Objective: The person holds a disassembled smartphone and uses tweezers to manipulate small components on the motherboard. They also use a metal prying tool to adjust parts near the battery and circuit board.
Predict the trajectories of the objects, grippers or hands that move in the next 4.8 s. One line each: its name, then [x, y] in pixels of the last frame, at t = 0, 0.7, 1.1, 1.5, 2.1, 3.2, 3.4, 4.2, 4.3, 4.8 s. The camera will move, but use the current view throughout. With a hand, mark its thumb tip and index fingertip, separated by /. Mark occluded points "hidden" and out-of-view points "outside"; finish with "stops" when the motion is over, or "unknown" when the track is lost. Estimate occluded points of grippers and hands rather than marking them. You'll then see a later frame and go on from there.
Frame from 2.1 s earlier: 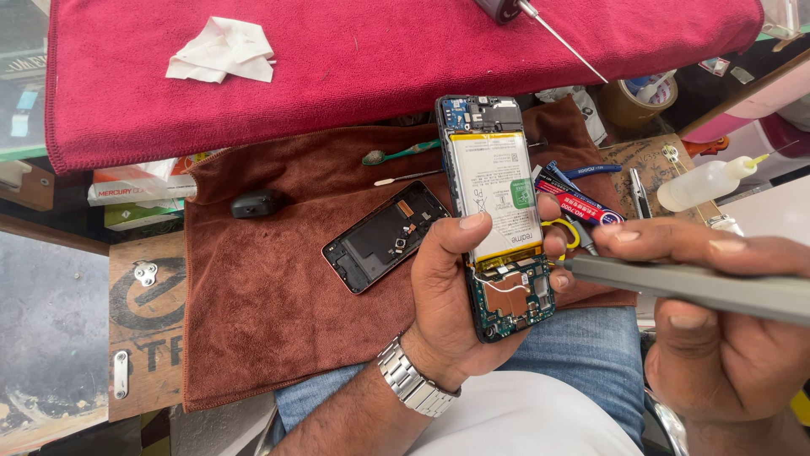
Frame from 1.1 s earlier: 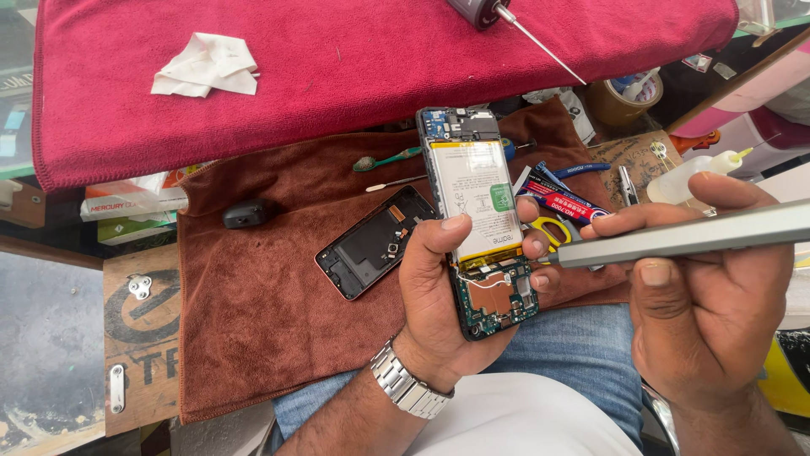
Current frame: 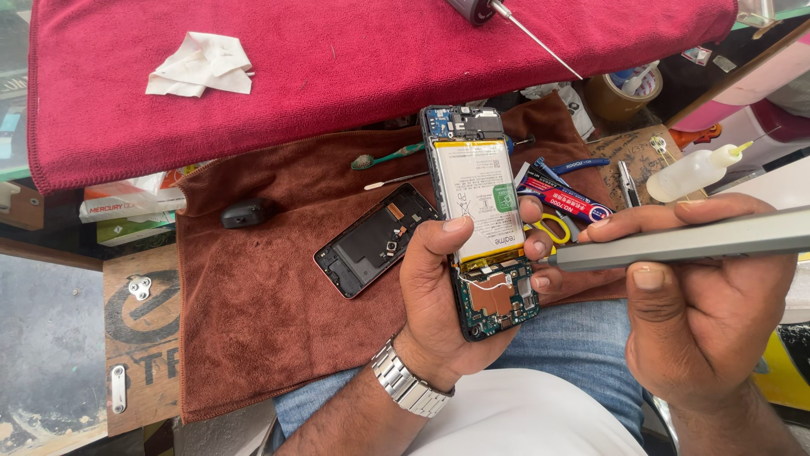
disassembled smartphone with exposed battery: [480, 222] [480, 224] [481, 225] [489, 229] [459, 208] [556, 237] [543, 244] [544, 255] [545, 258] [549, 260]
grey pen-shaped screwdriver: [683, 242] [688, 245] [686, 254] [693, 255] [574, 192] hidden hidden hidden hidden hidden
left hand: [455, 219]/[514, 186] [458, 223]/[514, 189] [456, 227]/[515, 185] [463, 229]/[525, 197] [407, 192]/[488, 175] [514, 237]/[526, 188] [520, 243]/[541, 187] [523, 231]/[540, 200] [528, 233]/[540, 200] [534, 232]/[548, 206]
right hand: [645, 257]/[690, 206] [651, 259]/[689, 215] [646, 269]/[682, 224] [652, 274]/[680, 234] [589, 252]/[597, 233] [581, 301]/[572, 239] [565, 312]/[565, 252] [561, 320]/[559, 260] [559, 324]/[558, 263] [564, 321]/[564, 257]

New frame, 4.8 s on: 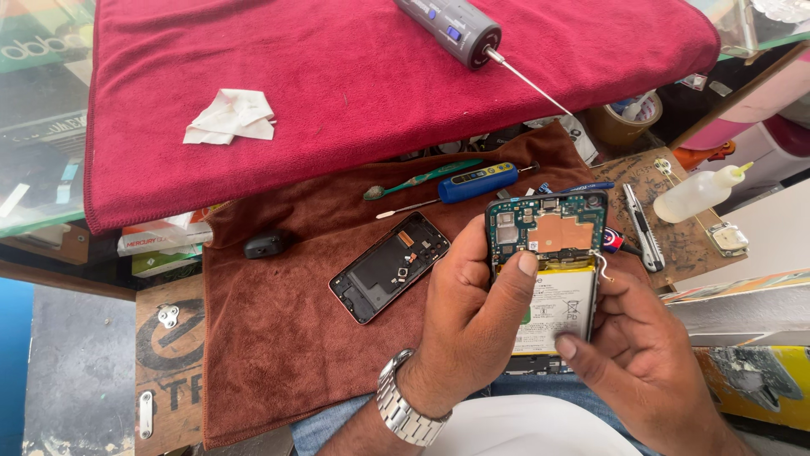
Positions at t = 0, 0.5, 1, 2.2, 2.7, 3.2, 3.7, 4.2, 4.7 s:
disassembled smartphone with exposed battery: [548, 282] [577, 301] [583, 303] [563, 309] [521, 295] [464, 249] [469, 267] [512, 300] [517, 313]
red tweezers: hidden [515, 227] [515, 227] hidden hidden hidden [577, 237] [678, 253] [678, 246]
left hand: [528, 258]/[542, 232] [569, 285]/[572, 246] [573, 294]/[581, 252] [569, 293]/[567, 254] [525, 262]/[520, 235] [447, 209]/[440, 191] [471, 220]/[469, 208] [518, 248]/[514, 233] [508, 247]/[515, 241]
right hand: [567, 341]/[565, 279] [606, 315]/[600, 263] [623, 305]/[608, 267] [613, 313]/[590, 272] [586, 309]/[566, 255] [536, 296]/[534, 276] [596, 282]/[567, 242] [639, 268]/[656, 253] [627, 258]/[648, 248]

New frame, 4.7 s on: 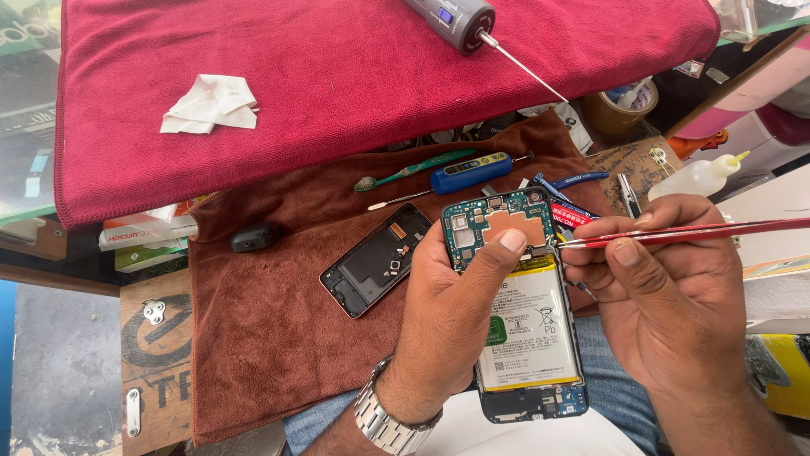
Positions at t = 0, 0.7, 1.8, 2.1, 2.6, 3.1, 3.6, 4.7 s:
disassembled smartphone with exposed battery: [515, 304] [515, 305] [524, 318] [529, 318] [530, 318] [521, 309] [520, 305] [550, 273]
red tweezers: [683, 233] [685, 235] [700, 248] [705, 246] [705, 250] [704, 275] [706, 311] [685, 280]
left hand: [505, 237]/[512, 231] [513, 240]/[513, 236] [546, 262]/[543, 251] [550, 265]/[547, 253] [564, 275]/[553, 257] [533, 256]/[534, 247] [560, 271]/[541, 245] [577, 293]/[556, 241]
right hand: [627, 247]/[648, 236] [626, 247]/[646, 241] [657, 268]/[672, 249] [652, 261]/[672, 248] [646, 262]/[672, 254] [640, 274]/[673, 263] [640, 299]/[678, 277] [583, 271]/[595, 247]

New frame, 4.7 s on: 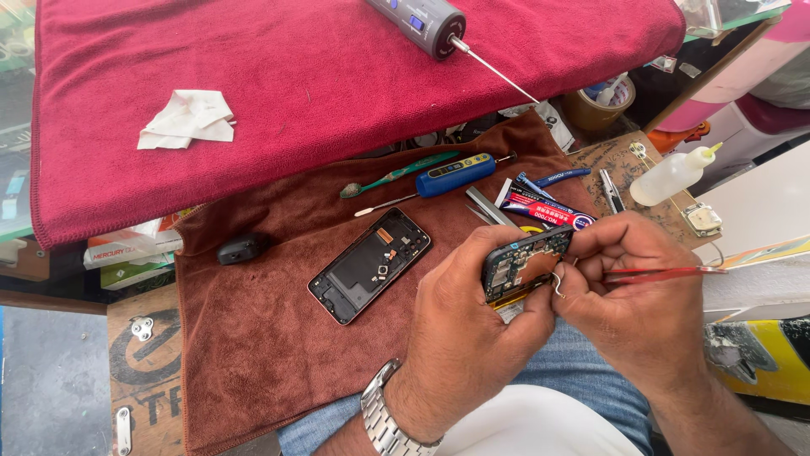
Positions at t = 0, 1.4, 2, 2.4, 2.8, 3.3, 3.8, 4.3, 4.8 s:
disassembled smartphone with exposed battery: [525, 272] [473, 283] [192, 229] [142, 234] [229, 242] [298, 243] [376, 255] [460, 286] [449, 274]
red tweezers: [658, 274] [576, 223] [463, 283] [463, 283] [463, 283] [463, 283] hidden hidden hidden
metal prying tool: hidden hidden hidden hidden hidden hidden [586, 202] [645, 267] [621, 291]
left hand: [552, 291]/[529, 241] [481, 238]/[485, 230] [110, 203]/[114, 204] [53, 214]/[72, 214] [198, 189]/[222, 175] [287, 190]/[307, 176] [374, 197]/[398, 188] [470, 242]/[494, 235] [470, 239]/[486, 225]
right hand: [562, 269]/[572, 244] [572, 241]/[558, 219] [488, 289]/[488, 271] [483, 252]/[495, 253] [372, 201]/[365, 191] [410, 185]/[412, 179] [560, 201]/[562, 192] [581, 251]/[617, 229] [543, 254]/[576, 244]

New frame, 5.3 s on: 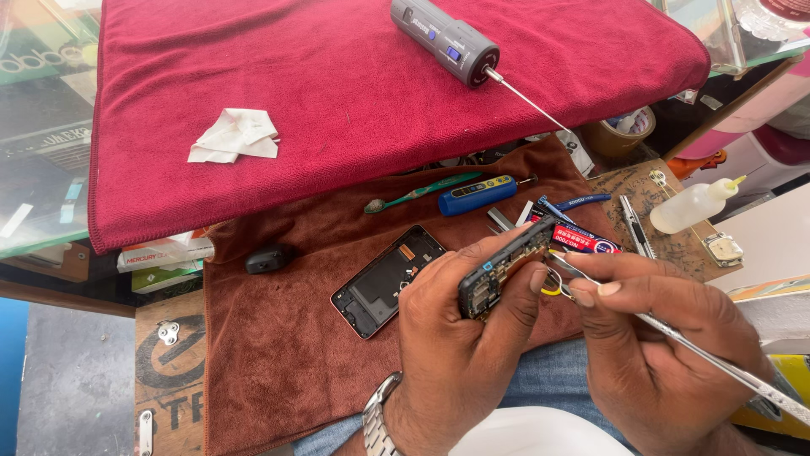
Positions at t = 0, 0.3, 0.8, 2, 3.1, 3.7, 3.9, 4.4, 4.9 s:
disassembled smartphone with exposed battery: [506, 272] [513, 277] [517, 279] [521, 285] [463, 275] [520, 328] [524, 341] [528, 348] [531, 345]
red tweezers: hidden hidden hidden hidden hidden [699, 221] [688, 271] [679, 279] [698, 261]
metal prying tool: [683, 339] [684, 346] [690, 341] [687, 371] hidden hidden hidden hidden hidden
left hand: [545, 273]/[535, 231] [552, 280]/[541, 239] [554, 282]/[543, 243] [559, 282]/[545, 241] [458, 226]/[468, 221] [538, 282]/[518, 219] [542, 285]/[526, 228] [548, 289]/[535, 242] [556, 295]/[541, 245]
right hand: [581, 288]/[620, 282] [594, 291]/[627, 284] [594, 293]/[632, 284] [591, 304]/[628, 293] [518, 315]/[517, 286] [708, 242]/[693, 228] [688, 287]/[683, 262] [659, 304]/[655, 286] [700, 271]/[691, 269]

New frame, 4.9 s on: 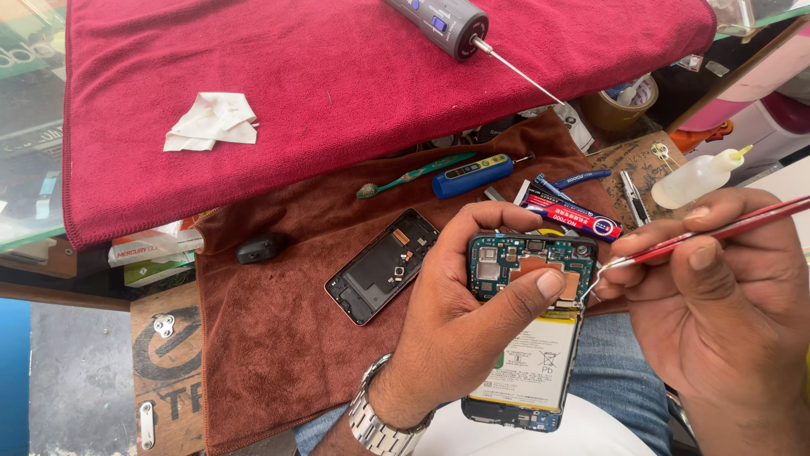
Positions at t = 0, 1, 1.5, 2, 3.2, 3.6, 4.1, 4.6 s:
disassembled smartphone with exposed battery: [525, 332] [460, 287] [491, 306] [497, 304] [501, 296] [505, 282] [509, 276] [437, 278]
red tweezers: [702, 237] hidden hidden hidden hidden hidden [525, 336] [525, 336]
metal prying tool: hidden hidden [688, 205] [670, 309] [662, 351] [681, 329] [685, 320] [587, 255]
left hand: [550, 278]/[535, 226] [469, 232]/[449, 193] [512, 252]/[498, 209] [528, 257]/[510, 219] [532, 262]/[517, 230] [536, 268]/[517, 237] [538, 273]/[523, 246] [457, 225]/[436, 196]
right hand: [705, 247]/[695, 246] [529, 302]/[536, 296] [691, 230]/[672, 210] [612, 295]/[629, 265] [588, 302]/[620, 284] [583, 286]/[612, 269] [587, 283]/[610, 263] [555, 259]/[555, 243]

